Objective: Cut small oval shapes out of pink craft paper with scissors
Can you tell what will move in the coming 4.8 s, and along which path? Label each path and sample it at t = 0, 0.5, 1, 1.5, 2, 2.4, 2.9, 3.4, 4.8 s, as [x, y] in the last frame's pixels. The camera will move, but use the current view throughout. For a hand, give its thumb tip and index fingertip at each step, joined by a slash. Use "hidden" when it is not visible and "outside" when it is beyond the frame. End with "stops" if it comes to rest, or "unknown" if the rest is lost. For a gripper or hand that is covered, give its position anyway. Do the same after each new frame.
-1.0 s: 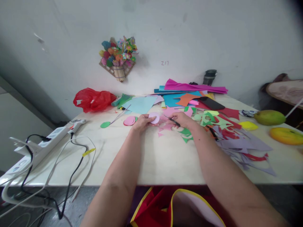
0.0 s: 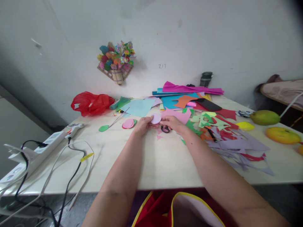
lavender paper oval template: [156, 119] [156, 119] [157, 120] [158, 118] [158, 117] [159, 118] [161, 117] [160, 117] [152, 112]
pink paper oval: hidden hidden hidden [157, 121] [157, 121] [141, 115] [136, 119] [130, 123] [130, 123]
left hand: [154, 116]/[158, 120] [153, 117]/[158, 120] [156, 117]/[159, 121] [156, 121]/[158, 116] [157, 122]/[156, 113] [140, 115]/[140, 115] [134, 116]/[130, 113] [158, 116]/[156, 121] [150, 113]/[150, 117]
right hand: [160, 123]/[159, 123] [159, 124]/[159, 124] [161, 123]/[159, 116] [160, 121]/[159, 120] [159, 119]/[159, 119] [161, 119]/[161, 118] [164, 120]/[162, 116] [162, 122]/[159, 116] [167, 125]/[165, 122]

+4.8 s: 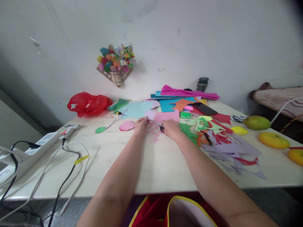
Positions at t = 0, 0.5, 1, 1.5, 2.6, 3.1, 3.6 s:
black-handled scissors: [160, 127] [177, 116] [175, 114] [175, 105] [175, 106] [176, 109] [169, 118]
pink craft paper sheet: [167, 116] [167, 116] [166, 119] [165, 106] [159, 111] [161, 121] [162, 121]
right hand: [165, 128]/[163, 125] [177, 120]/[178, 120] [176, 120]/[176, 116] [178, 112]/[177, 105] [172, 113]/[174, 107] [175, 116]/[176, 112] [165, 116]/[166, 120]

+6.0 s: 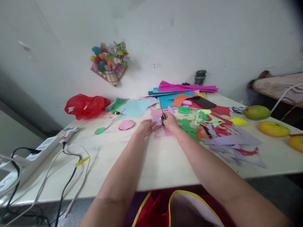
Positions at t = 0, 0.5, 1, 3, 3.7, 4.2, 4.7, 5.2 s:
black-handled scissors: hidden [162, 113] [161, 113] [164, 109] [169, 113] [172, 116] [173, 119] [173, 119]
lavender paper oval template: [156, 120] [156, 120] [155, 120] [157, 115] [153, 116] stops
pink craft paper sheet: [160, 118] [159, 118] [159, 118] [154, 112] [151, 113] stops
left hand: [156, 123]/[157, 121] [156, 123]/[157, 120] [156, 122]/[157, 121] [157, 116]/[156, 115] [151, 114]/[150, 114] stops

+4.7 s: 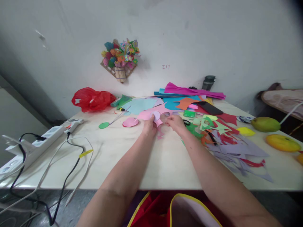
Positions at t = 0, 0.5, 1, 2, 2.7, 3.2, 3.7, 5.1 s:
left hand: [154, 114]/[153, 114] [155, 116]/[154, 115] [154, 116]/[154, 115] [156, 115]/[155, 115] [158, 115]/[157, 117] stops
right hand: [166, 119]/[166, 121] [161, 120]/[162, 116] [162, 120]/[159, 116] [162, 120]/[160, 116] [161, 116]/[164, 121] stops

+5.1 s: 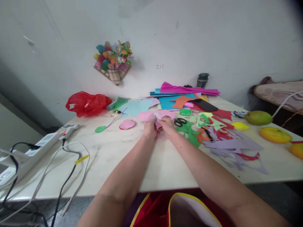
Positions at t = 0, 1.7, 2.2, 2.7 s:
black-handled scissors: [176, 120] [173, 116] [168, 124] [162, 123]
lavender paper oval template: [157, 116] [151, 117] stops
left hand: [156, 115]/[155, 117] [149, 116]/[147, 115] stops
right hand: [156, 119]/[161, 122] [168, 115]/[169, 115] [167, 124]/[169, 127] [158, 122]/[161, 126]

